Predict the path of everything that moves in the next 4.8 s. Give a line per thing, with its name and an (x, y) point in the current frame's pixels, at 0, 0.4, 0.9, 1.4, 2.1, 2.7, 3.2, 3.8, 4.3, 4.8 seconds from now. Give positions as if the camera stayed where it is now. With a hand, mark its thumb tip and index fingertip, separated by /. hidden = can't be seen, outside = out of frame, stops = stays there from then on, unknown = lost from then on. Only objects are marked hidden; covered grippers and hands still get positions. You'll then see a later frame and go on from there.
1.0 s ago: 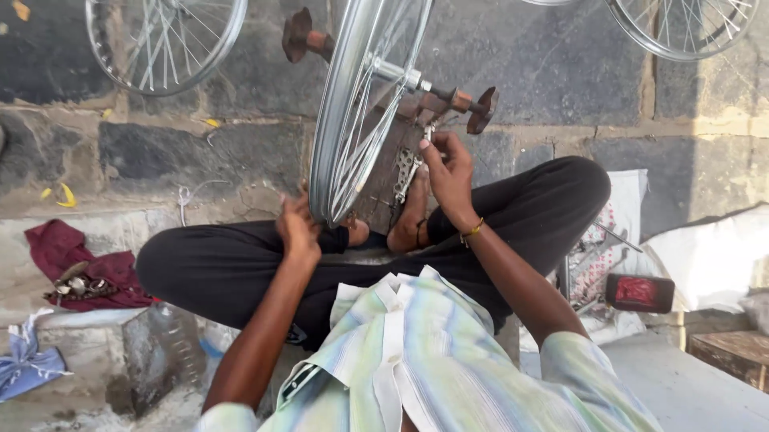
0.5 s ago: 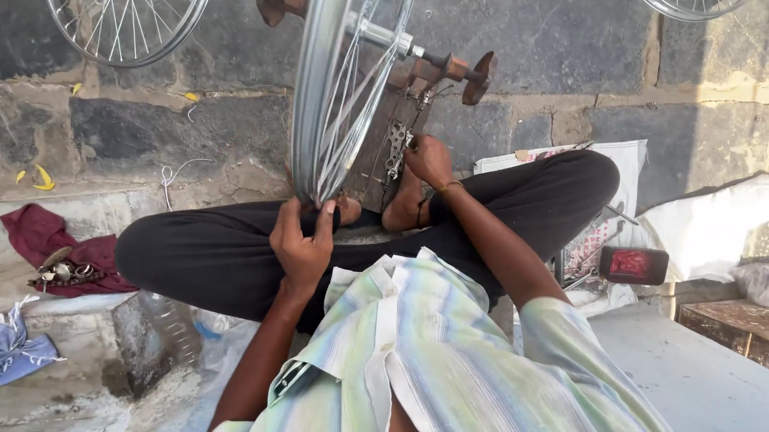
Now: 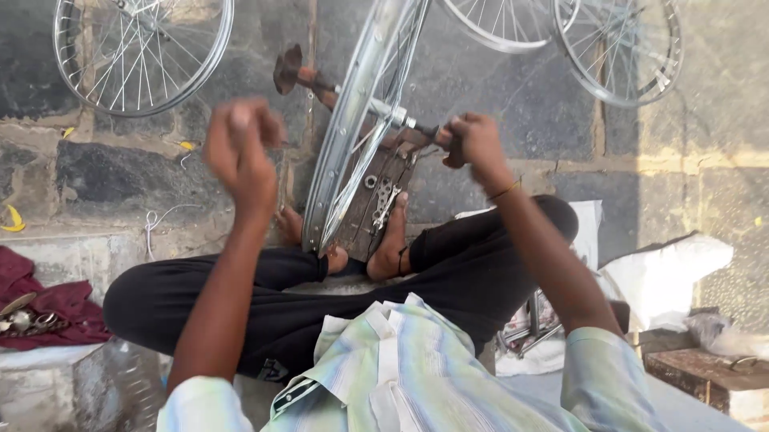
silver spoked bicycle wheel: (370, 106) (370, 106) (370, 106) (370, 106) (370, 106) (370, 106) (370, 106) (371, 121) (362, 129) outside
left hand: (253, 114)/(272, 114) (310, 75)/(309, 90) (339, 60)/(332, 65) (348, 41)/(343, 51) (322, 20)/(323, 36) outside/(321, 14) (251, 45)/(287, 93) (366, 163)/(364, 119) (357, 145)/(359, 83) outside
right hand: (459, 111)/(449, 128) (473, 113)/(462, 129) (477, 121)/(469, 134) (488, 127)/(483, 127) (476, 122)/(470, 127) (466, 190)/(497, 160) (444, 159)/(484, 129) (449, 147)/(480, 119) (403, 233)/(407, 217) (384, 277)/(380, 264)

